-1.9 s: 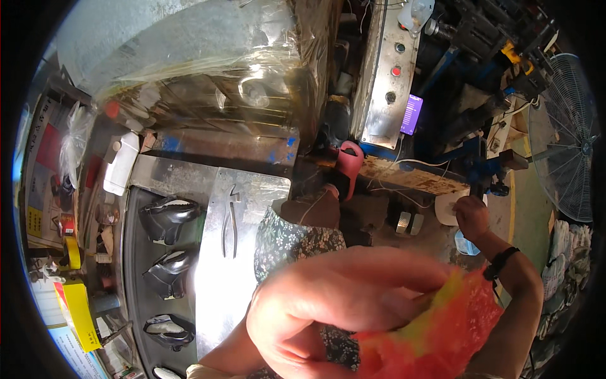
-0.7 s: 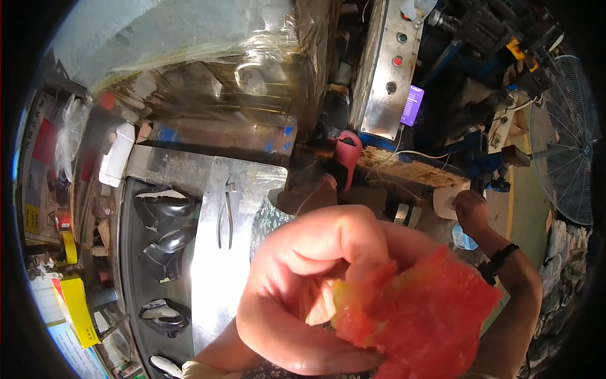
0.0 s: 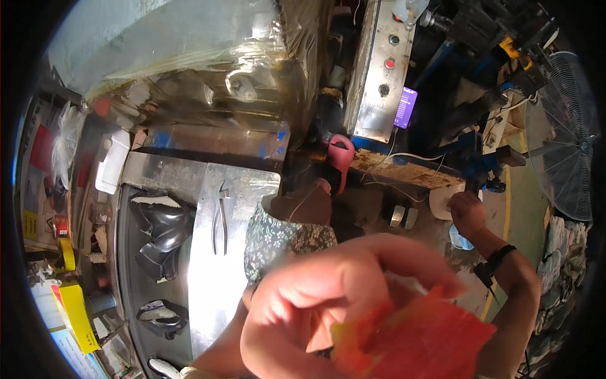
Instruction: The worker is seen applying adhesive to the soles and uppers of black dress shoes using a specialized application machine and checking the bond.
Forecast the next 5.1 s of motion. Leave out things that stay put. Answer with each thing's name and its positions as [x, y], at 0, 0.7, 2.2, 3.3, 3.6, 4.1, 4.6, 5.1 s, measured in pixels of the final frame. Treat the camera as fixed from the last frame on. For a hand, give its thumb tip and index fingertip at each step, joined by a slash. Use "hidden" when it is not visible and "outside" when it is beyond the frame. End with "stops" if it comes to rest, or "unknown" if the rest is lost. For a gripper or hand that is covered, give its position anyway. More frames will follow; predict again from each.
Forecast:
red tomato piece: [417, 341] [405, 371] [426, 333] [406, 347] [399, 346] [379, 176] [421, 239] [445, 356]
left hand: outside/[380, 323] outside outside/[368, 319] outside/[334, 335] outside/[321, 353] [327, 224]/[340, 127] [354, 279]/[395, 159] outside/[405, 298]

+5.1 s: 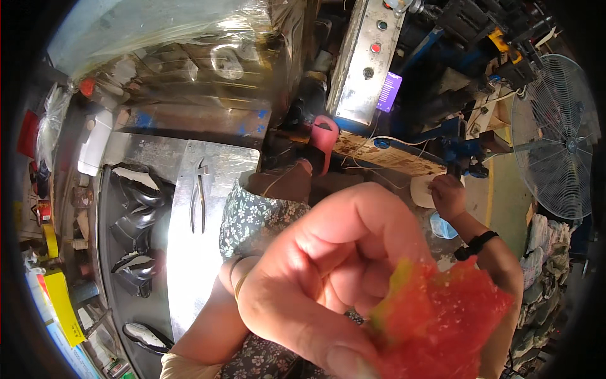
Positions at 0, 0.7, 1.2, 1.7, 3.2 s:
red tomato piece: [440, 320] [439, 296] [427, 338] [458, 332] [426, 309]
left hand: [297, 364]/[387, 254] [330, 371]/[399, 248] outside/[368, 316] outside [268, 354]/[396, 272]

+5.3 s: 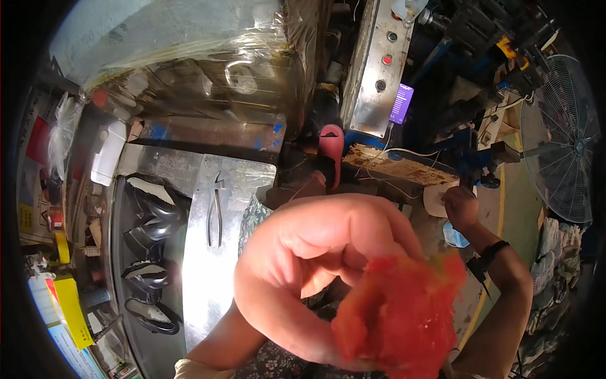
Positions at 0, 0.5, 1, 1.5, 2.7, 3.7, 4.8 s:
red tomato piece: [402, 316] [409, 329] [401, 343] hidden [424, 352] [426, 316] [419, 325]
left hand: [330, 377]/[401, 273] [301, 374]/[390, 311] outside/[387, 339] outside outside/[440, 331] [324, 369]/[434, 302] [330, 378]/[425, 332]

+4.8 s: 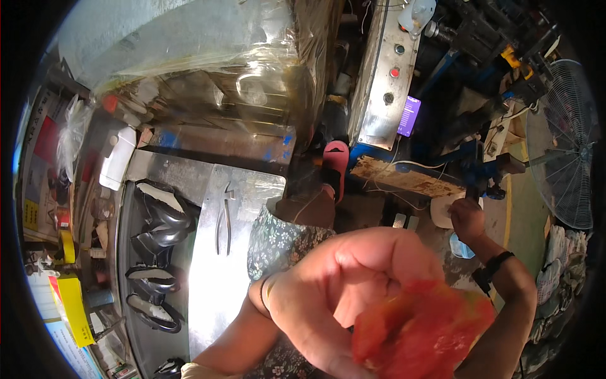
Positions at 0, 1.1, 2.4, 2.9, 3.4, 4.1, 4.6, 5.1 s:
red tomato piece: [421, 332] hidden [426, 270] [426, 207] [443, 221] [415, 203] [426, 359] [424, 361]
left hand: outside/[427, 337] outside [339, 298]/[428, 245] [412, 269]/[434, 180] [437, 279]/[449, 194] [438, 243]/[395, 196] outside/[396, 375] outside/[351, 375]

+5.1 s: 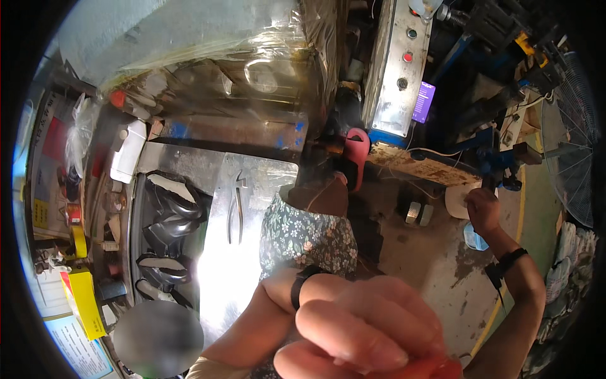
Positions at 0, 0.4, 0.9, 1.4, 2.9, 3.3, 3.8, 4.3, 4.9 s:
red tomato piece: [434, 370] [464, 309] [480, 243] [484, 195] hidden [436, 360] [421, 134] [352, 238] [329, 277]
white paper tissue: hidden hidden hidden hidden hidden hidden hidden [357, 241] [352, 268]
left hand: outside outside outside [429, 199]/[456, 176] outside/[397, 377] outside/[456, 358] [391, 134]/[403, 128] [324, 254]/[344, 237] [309, 289]/[320, 279]
right hand: [472, 200]/[470, 198] [470, 203]/[469, 199] [472, 204]/[470, 201] [471, 204]/[468, 202] [473, 201]/[471, 200] [474, 201]/[471, 200] [470, 203]/[468, 200] [379, 213]/[373, 197] [377, 276]/[361, 258]

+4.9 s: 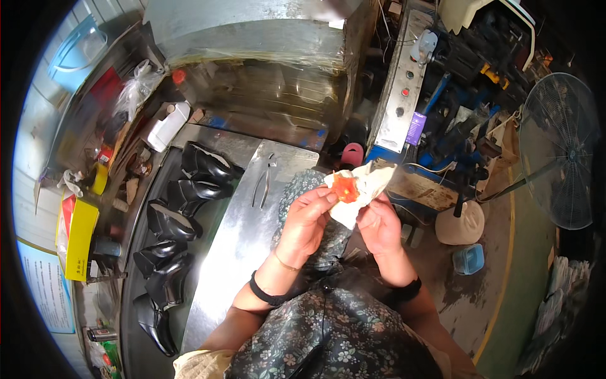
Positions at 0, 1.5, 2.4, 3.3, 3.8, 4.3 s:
white paper tissue: [360, 192] [307, 154] [298, 141] stops
black dress shoe: [197, 193] [197, 193] [197, 193] [318, 227] [320, 237] [325, 238]
left hand: [331, 196]/[339, 192] [219, 217]/[220, 210] [220, 193]/[191, 202] [306, 267]/[275, 215] [297, 213]/[294, 184] [314, 216]/[299, 189]
right hand: [377, 200]/[366, 187] [297, 141]/[296, 144] [346, 172]/[340, 164] [312, 195]/[308, 172] [329, 238]/[330, 212] [356, 229]/[352, 238]

